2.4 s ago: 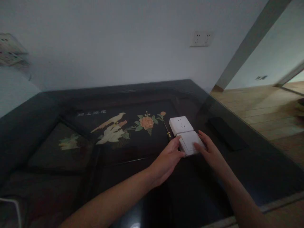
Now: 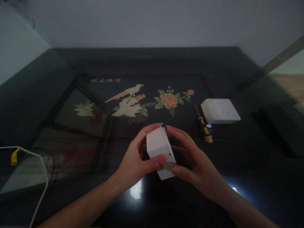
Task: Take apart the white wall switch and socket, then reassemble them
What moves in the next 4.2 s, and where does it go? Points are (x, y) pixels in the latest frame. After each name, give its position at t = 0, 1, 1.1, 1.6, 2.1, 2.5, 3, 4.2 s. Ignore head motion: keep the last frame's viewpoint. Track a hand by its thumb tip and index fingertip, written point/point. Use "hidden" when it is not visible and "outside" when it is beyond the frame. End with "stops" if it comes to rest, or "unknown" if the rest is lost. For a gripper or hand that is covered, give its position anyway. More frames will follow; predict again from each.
left hand: (171, 159)/(162, 127) (172, 160)/(164, 133) (172, 160)/(164, 133) (177, 169)/(171, 143) (179, 169)/(174, 143) (180, 168)/(175, 144) (177, 164)/(173, 144) (173, 166)/(163, 129)
right hand: (168, 169)/(166, 131) (166, 167)/(163, 137) (167, 168)/(163, 138) (179, 166)/(165, 146) (180, 169)/(167, 147) (178, 168)/(167, 147) (174, 162)/(166, 145) (162, 168)/(165, 133)

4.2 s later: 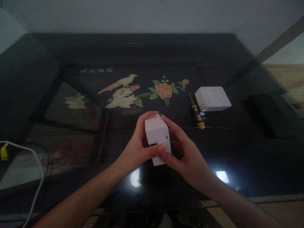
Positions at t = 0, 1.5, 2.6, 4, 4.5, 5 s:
white wall switch box: (158, 137) (156, 137) (157, 138) (157, 128) (142, 118) (141, 116)
black and yellow screwdriver: (196, 113) (196, 113) (196, 113) (194, 109) (188, 121) (168, 145)
left hand: (166, 147)/(157, 116) (170, 147)/(159, 125) (169, 144)/(159, 124) (157, 142)/(156, 113) (154, 129)/(135, 96) unknown
right hand: (157, 152)/(159, 119) (169, 151)/(158, 123) (171, 144)/(158, 123) (190, 116)/(194, 102) (188, 131)/(184, 113) (175, 150)/(160, 140)

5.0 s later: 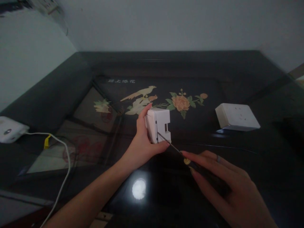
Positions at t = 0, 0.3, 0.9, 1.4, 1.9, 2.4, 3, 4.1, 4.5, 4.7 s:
white wall switch box: (161, 127) (160, 126) (159, 126) (161, 127) (162, 129) (162, 130) (164, 132) (176, 138) (166, 132) (163, 130)
black and yellow screwdriver: (188, 161) (188, 161) (186, 155) (190, 159) (186, 158) (183, 156) (189, 160) (179, 160) (202, 153) (200, 152)
right hand: (195, 169)/(181, 156) (198, 172)/(183, 157) (204, 172)/(185, 157) (196, 165)/(182, 153) (189, 161)/(176, 150) (186, 161)/(174, 148) (192, 163)/(178, 151) (182, 167)/(171, 152) (202, 158)/(193, 146) (201, 158)/(190, 145)

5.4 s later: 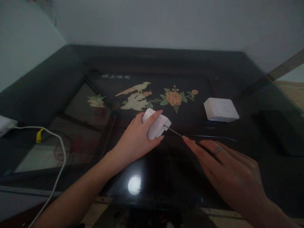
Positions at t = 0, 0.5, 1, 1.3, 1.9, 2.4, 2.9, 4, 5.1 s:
white wall switch box: (158, 125) (162, 129) (162, 130) (162, 131) (163, 136) (164, 138) (160, 137) (174, 130) (163, 134)
white square switch cover frame: hidden hidden hidden hidden hidden hidden hidden (172, 122) (172, 133)
black and yellow screwdriver: (186, 139) (190, 149) (188, 150) (187, 151) (194, 129) (180, 128) (182, 129) (183, 124) (183, 124)
left hand: (160, 136)/(160, 111) (164, 141)/(167, 116) (165, 143)/(168, 116) (166, 148)/(171, 121) (168, 141)/(165, 119) (169, 141)/(169, 124) (162, 135)/(162, 116) (166, 141)/(155, 111) (172, 143)/(154, 113)
right hand: (202, 150)/(185, 140) (195, 155)/(184, 144) (188, 155)/(181, 144) (187, 154)/(179, 143) (190, 133)/(187, 126) (172, 140)/(170, 123) (183, 129)/(177, 121) (187, 132)/(181, 123) (165, 158)/(168, 125)

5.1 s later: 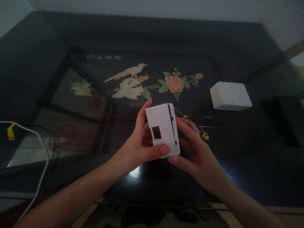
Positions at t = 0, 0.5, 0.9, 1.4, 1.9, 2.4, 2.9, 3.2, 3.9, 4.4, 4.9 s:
white wall switch box: (162, 129) (161, 131) (163, 128) (166, 128) (165, 132) (155, 125) (146, 120) (149, 121) (165, 124) (170, 131) (172, 134)
white square switch cover frame: (175, 129) (173, 131) (175, 129) (180, 128) (180, 122) (177, 120) (182, 114) (182, 115) (193, 108) (194, 100) (127, 91)
left hand: (175, 144)/(151, 102) (173, 145)/(152, 102) (174, 147)/(153, 100) (178, 153)/(158, 104) (178, 156)/(158, 107) (169, 139)/(145, 101) (160, 128)/(138, 99) (159, 124)/(144, 97) (163, 138)/(155, 110) (163, 151)/(165, 114) (165, 157)/(166, 114)
right hand: (165, 159)/(169, 118) (164, 164)/(170, 118) (169, 156)/(170, 118) (177, 155)/(168, 119) (181, 149)/(176, 114) (181, 136)/(175, 115) (186, 129)/(183, 111) (191, 125)/(192, 111) (210, 123)/(209, 132) (215, 101)/(216, 90) (128, 84)/(130, 82)

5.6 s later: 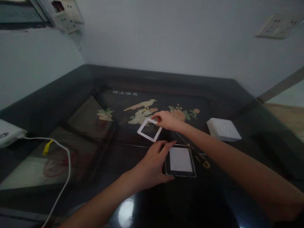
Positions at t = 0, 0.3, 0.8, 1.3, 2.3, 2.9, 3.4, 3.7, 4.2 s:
white wall switch box: (181, 160) (180, 162) (183, 162) (177, 161) (175, 161) (171, 155) (176, 157) (171, 153) (171, 156)
black and yellow screwdriver: (197, 155) (197, 155) (199, 147) (236, 136) (230, 148) (212, 146) (211, 150) (224, 148) (223, 149)
left hand: (171, 180)/(176, 142) (171, 181)/(179, 145) (183, 173)/(187, 152) (177, 170)/(180, 147) (182, 179)/(181, 145) (178, 169)/(177, 144) (186, 173)/(182, 150) (181, 168)/(177, 145) (178, 172)/(178, 144)
right hand: (150, 123)/(150, 119) (182, 130)/(177, 126) (196, 160)/(191, 146) (228, 146)/(224, 139) (235, 153)/(241, 151) (214, 150)/(216, 151) (212, 151)/(215, 152) (229, 152)/(237, 150) (229, 155)/(234, 152)

